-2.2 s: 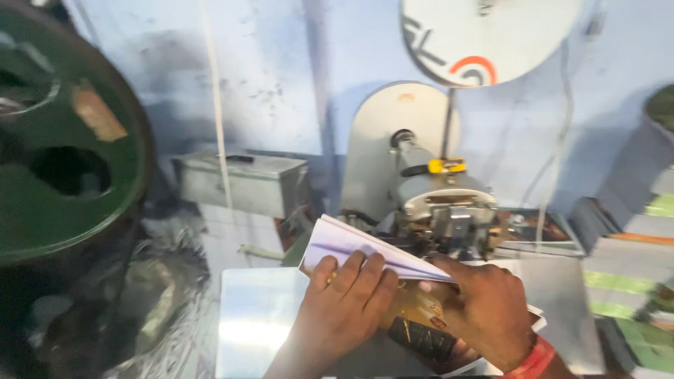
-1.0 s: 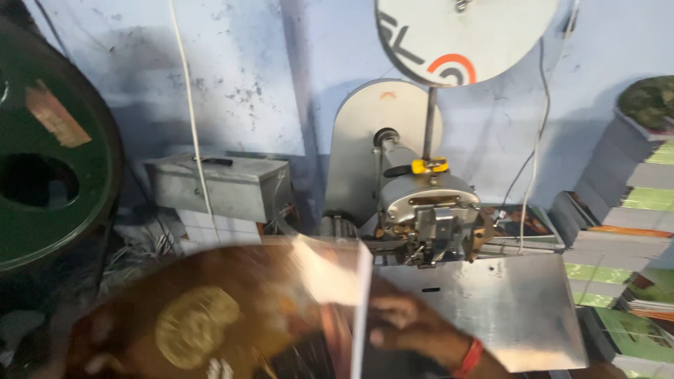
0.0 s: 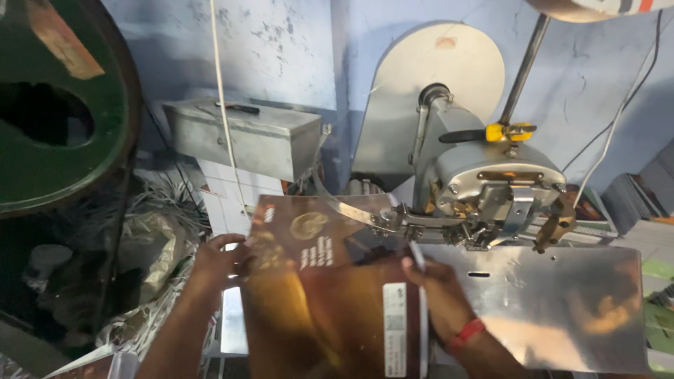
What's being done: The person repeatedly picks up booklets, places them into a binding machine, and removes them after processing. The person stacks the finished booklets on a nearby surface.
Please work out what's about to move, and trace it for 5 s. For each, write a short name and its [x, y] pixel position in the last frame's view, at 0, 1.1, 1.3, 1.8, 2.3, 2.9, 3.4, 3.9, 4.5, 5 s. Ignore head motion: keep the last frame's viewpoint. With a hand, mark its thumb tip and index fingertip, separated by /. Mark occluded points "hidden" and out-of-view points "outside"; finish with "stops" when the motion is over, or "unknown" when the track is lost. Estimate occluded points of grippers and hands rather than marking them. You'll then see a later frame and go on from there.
brown noteX booklet: [332, 290] [427, 311] [430, 309] [430, 309] [420, 318] [442, 316] [478, 315] [490, 317] [537, 322] [554, 324]
left hand: [246, 245]/[247, 244] [344, 245]/[340, 237] [338, 240]/[339, 236] [351, 239]/[354, 232] [345, 248]/[344, 240] [356, 247]/[365, 240] [399, 251]/[402, 239] [407, 255]/[412, 244] [466, 271]/[456, 250] [453, 280]/[448, 254]
right hand: [405, 263]/[399, 270] [514, 253]/[529, 254] [513, 253]/[529, 253] [515, 249]/[517, 248] [513, 256]/[518, 252] [536, 249]/[540, 246] [568, 253]/[568, 246] [576, 256]/[567, 246] [541, 273]/[539, 265] [557, 287]/[563, 251]

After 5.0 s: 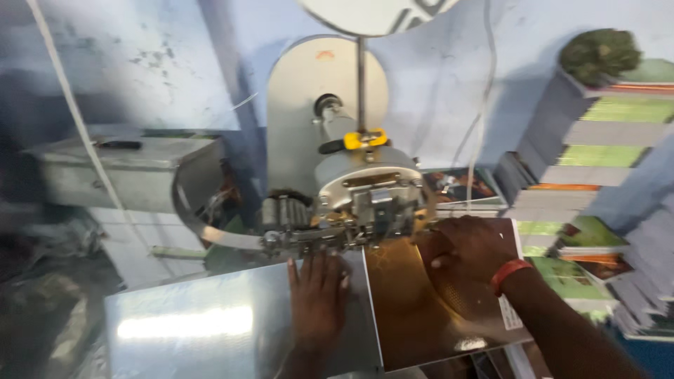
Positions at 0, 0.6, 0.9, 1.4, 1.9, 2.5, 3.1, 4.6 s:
brown noteX booklet: [448, 295] [610, 223] [621, 307] [557, 367] [557, 367] hidden hidden hidden
left hand: [344, 281]/[336, 257] [357, 311]/[362, 280] [358, 306]/[360, 278] [363, 325]/[369, 289] [313, 362]/[318, 326] outside outside outside
right hand: [437, 263]/[437, 229] [669, 224]/outside [665, 264]/outside [436, 276]/[439, 240] [350, 317]/[347, 281] [215, 368]/[203, 328] outside [170, 344]/[174, 318]

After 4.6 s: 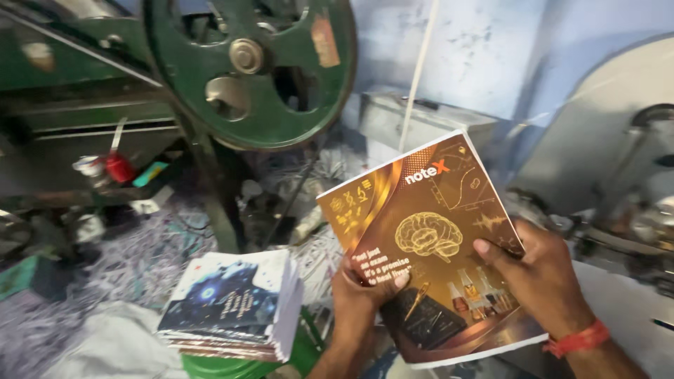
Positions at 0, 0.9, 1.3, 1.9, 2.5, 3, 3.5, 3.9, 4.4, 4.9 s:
brown noteX booklet: [432, 247] outside [595, 321] [441, 213] [426, 260] [482, 281] [489, 290] [479, 282] [476, 287] [490, 281]
left hand: [401, 274]/[375, 252] [517, 290]/[548, 269] [452, 264]/[458, 255] [332, 196]/[332, 192] [349, 212]/[353, 218] [411, 207]/[407, 203] [418, 214]/[408, 206] [397, 215]/[407, 208] [394, 218]/[405, 207] [453, 232]/[451, 215]
right hand: [475, 245]/[477, 232] [649, 318]/[670, 292] [615, 326]/[601, 306] [561, 360]/[522, 324] [494, 278]/[487, 266] [581, 268]/[576, 271] [601, 285]/[610, 277] [536, 286]/[543, 257] [494, 277]/[510, 233] [486, 273]/[506, 231]

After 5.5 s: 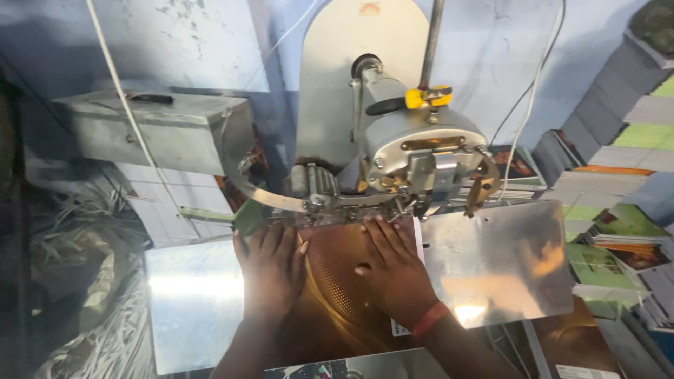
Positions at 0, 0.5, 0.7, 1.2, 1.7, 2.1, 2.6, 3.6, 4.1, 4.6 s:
brown noteX booklet: [348, 290] [379, 292] [385, 292] [384, 293] [407, 292] [425, 285] [454, 283] [495, 277] outside [620, 350]
left hand: [302, 246]/[290, 226] [331, 247]/[318, 225] [334, 248]/[321, 225] [330, 246]/[322, 225] [322, 233]/[318, 230] [332, 236]/[333, 223] [361, 234]/[367, 223] [388, 247]/[379, 219] [377, 253]/[373, 227] [378, 249]/[370, 227]
right hand: [358, 268]/[364, 227] [435, 235]/[438, 214] [434, 229]/[434, 212] [433, 229]/[436, 211] [470, 224]/[470, 217] [485, 223]/[484, 212] [482, 221]/[476, 208] [485, 240]/[487, 207] outside [628, 253]/[637, 233]

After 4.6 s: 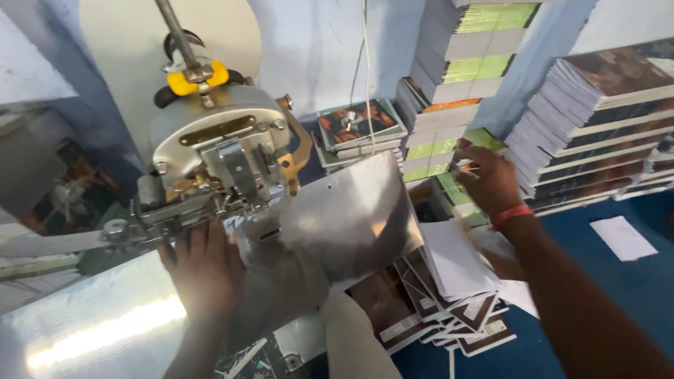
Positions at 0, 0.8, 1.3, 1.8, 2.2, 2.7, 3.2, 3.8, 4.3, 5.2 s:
left hand: [232, 242]/[216, 221] [62, 365]/[11, 345] outside outside outside outside outside outside outside outside
right hand: [457, 176]/[460, 156] [186, 298]/[161, 278] [108, 362]/[72, 345] [139, 328]/[115, 320] [120, 347]/[90, 330] outside [59, 348]/[61, 321] [147, 323]/[138, 310] [208, 317]/[222, 294] outside/[104, 354]

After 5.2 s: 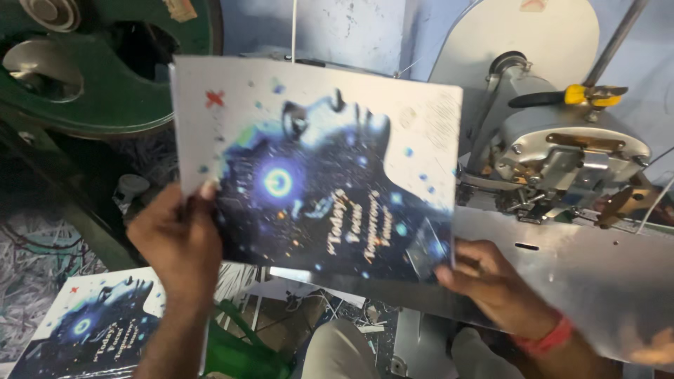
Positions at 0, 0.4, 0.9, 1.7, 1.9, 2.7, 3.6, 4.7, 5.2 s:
blue and white booklet with a face on the cover: [316, 174] [252, 200] [381, 258] [469, 273] [468, 274] [465, 278] [470, 276] [466, 278] [458, 275]
left hand: [206, 190]/[208, 187] [154, 200]/[151, 193] [305, 192]/[302, 184] [378, 205]/[380, 193] [377, 200]/[384, 191] [373, 204]/[381, 198] [375, 207]/[384, 199] [385, 204]/[383, 200] [384, 203]/[383, 196]
right hand: [435, 273]/[411, 248] [347, 246]/[334, 239] [464, 224]/[453, 228] [558, 232]/[568, 216] [559, 234]/[563, 218] [559, 233]/[560, 226] [562, 228]/[560, 221] [556, 231]/[556, 223] [552, 235]/[552, 224]

